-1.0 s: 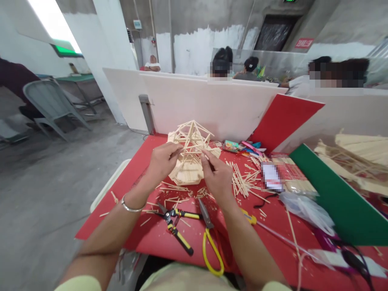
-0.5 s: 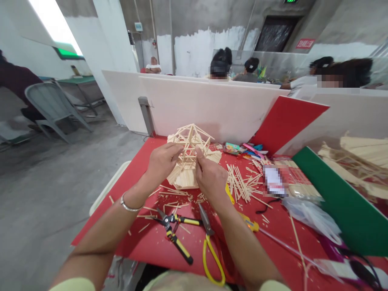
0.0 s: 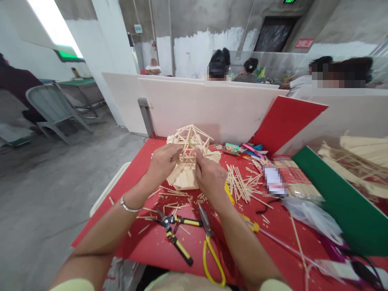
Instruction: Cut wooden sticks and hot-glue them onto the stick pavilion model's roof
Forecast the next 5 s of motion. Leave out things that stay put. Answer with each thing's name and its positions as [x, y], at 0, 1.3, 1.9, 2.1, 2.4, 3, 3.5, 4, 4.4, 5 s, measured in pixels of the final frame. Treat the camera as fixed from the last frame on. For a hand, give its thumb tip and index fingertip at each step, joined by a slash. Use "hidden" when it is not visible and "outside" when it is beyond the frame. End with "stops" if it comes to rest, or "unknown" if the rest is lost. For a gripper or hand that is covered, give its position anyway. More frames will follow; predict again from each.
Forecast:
short wooden stick: [190, 149] [186, 151] [189, 211] [191, 211] [189, 212] [194, 216] [195, 217] [197, 218] [196, 213] [193, 197]
yellow-handled scissors: [210, 238] [210, 238] [210, 238] [209, 239] [212, 236] [212, 237] [212, 238] [220, 237] [216, 227] [218, 257]
left hand: [180, 151]/[185, 149] [180, 156]/[183, 156] [189, 215]/[192, 215] [190, 215]/[194, 213] [190, 214]/[193, 210] [196, 219]/[197, 227] [196, 219]/[197, 228] [200, 219]/[200, 221] [196, 215]/[199, 214] [182, 197]/[186, 195]
right hand: [198, 161]/[197, 147] [197, 161]/[191, 150] [208, 237]/[208, 221] [218, 256]/[217, 234] [218, 250]/[219, 227] [210, 244]/[212, 226] [209, 244]/[212, 225] [219, 244]/[223, 229] [210, 226]/[207, 217] [195, 191]/[195, 187]

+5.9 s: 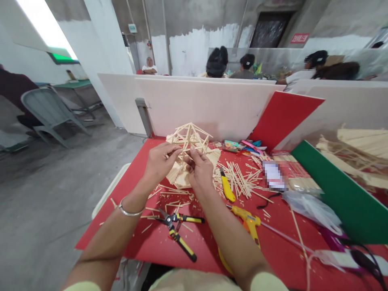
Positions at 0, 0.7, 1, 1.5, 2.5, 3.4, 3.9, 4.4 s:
short wooden stick: [185, 150] [186, 148] [186, 148] [186, 148] [187, 160] [159, 202] [159, 200] [168, 204]
left hand: [182, 150]/[184, 151] [181, 150]/[184, 148] [180, 150]/[184, 147] [181, 150]/[185, 147] [178, 169]/[180, 169] [155, 209]/[157, 210] [155, 208]/[158, 209] [163, 211]/[166, 216]
right hand: [192, 148]/[193, 150] [191, 147]/[193, 149] [191, 147]/[193, 149] [191, 147]/[194, 149] [204, 184]/[202, 178] [186, 232]/[185, 228] [189, 250]/[178, 225] [193, 242]/[189, 212]

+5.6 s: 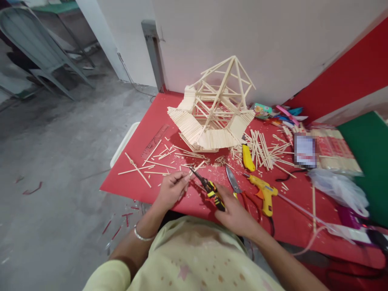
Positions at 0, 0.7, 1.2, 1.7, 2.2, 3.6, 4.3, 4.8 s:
short wooden stick: [192, 172] [189, 168] [193, 171] [209, 177] hidden [195, 178] [198, 181] [198, 180]
yellow-handled scissors: [238, 192] [238, 192] [238, 192] [237, 194] [232, 197] [219, 206] [218, 203] [217, 200]
black and yellow wire-stripper pliers: [210, 189] [209, 197] [209, 187] [228, 190] stops
left hand: [190, 177]/[192, 181] [196, 173]/[195, 158] [193, 175]/[195, 174] [212, 180]/[214, 178] [214, 182]/[217, 183] [197, 178]/[195, 175] [200, 176]/[199, 177] [200, 175]/[198, 178]
right hand: [220, 211]/[209, 186] [225, 225]/[204, 212] [202, 191]/[211, 175] [248, 213]/[249, 192] [225, 208]/[228, 188] [214, 213]/[218, 194] [215, 206]/[221, 189] [214, 205]/[220, 188]

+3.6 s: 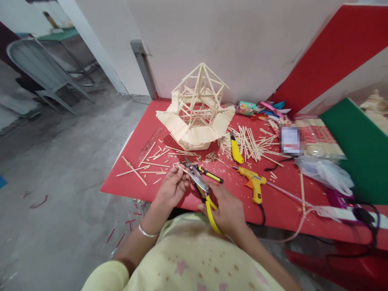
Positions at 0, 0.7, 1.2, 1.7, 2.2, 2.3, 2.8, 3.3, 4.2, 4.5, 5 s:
short wooden stick: [182, 170] [187, 173] [187, 172] [188, 172] [189, 172] [186, 165] [197, 118] [198, 104] [199, 97] stops
yellow-handled scissors: [207, 193] [205, 191] [205, 189] [229, 190] [215, 184] [217, 180] stops
right hand: [203, 201]/[207, 184] [204, 195]/[209, 179] [204, 194]/[209, 179] [225, 196]/[233, 185] [217, 191]/[220, 180] [220, 188]/[221, 178] [207, 115]/[200, 115] [206, 99]/[204, 109] [205, 93]/[201, 102] [205, 92]/[202, 104] [207, 91]/[202, 96]

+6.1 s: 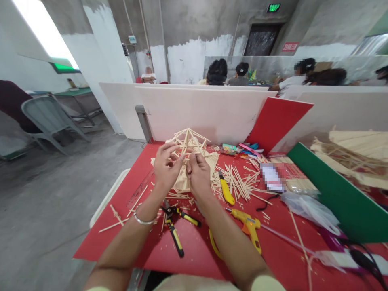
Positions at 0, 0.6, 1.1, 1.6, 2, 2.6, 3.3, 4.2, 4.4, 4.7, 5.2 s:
short wooden stick: [186, 154] [189, 185] [182, 182] [177, 181] [161, 163] [177, 154] stops
yellow hot glue gun: [249, 223] [249, 223] [241, 217] [254, 220] [237, 193] [208, 146] [201, 144] stops
left hand: [184, 155]/[182, 148] [193, 187]/[193, 182] [188, 191]/[187, 185] [180, 183]/[179, 183] [168, 163]/[167, 163] [175, 152]/[174, 153] stops
right hand: [191, 152]/[186, 152] [220, 211]/[219, 205] [245, 227]/[245, 221] [254, 236]/[254, 228] unknown

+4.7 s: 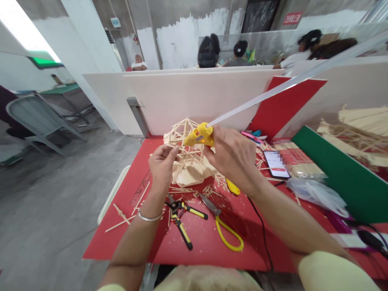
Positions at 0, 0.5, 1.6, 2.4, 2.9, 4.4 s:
yellow hot glue gun: [201, 136] [200, 136] [200, 136] [200, 136] [202, 136] [215, 139]
right hand: [210, 143]/[213, 137] [211, 143]/[212, 136] [210, 144]/[211, 136] [210, 144]/[212, 135] [210, 143]/[213, 139] [220, 150]/[224, 144]

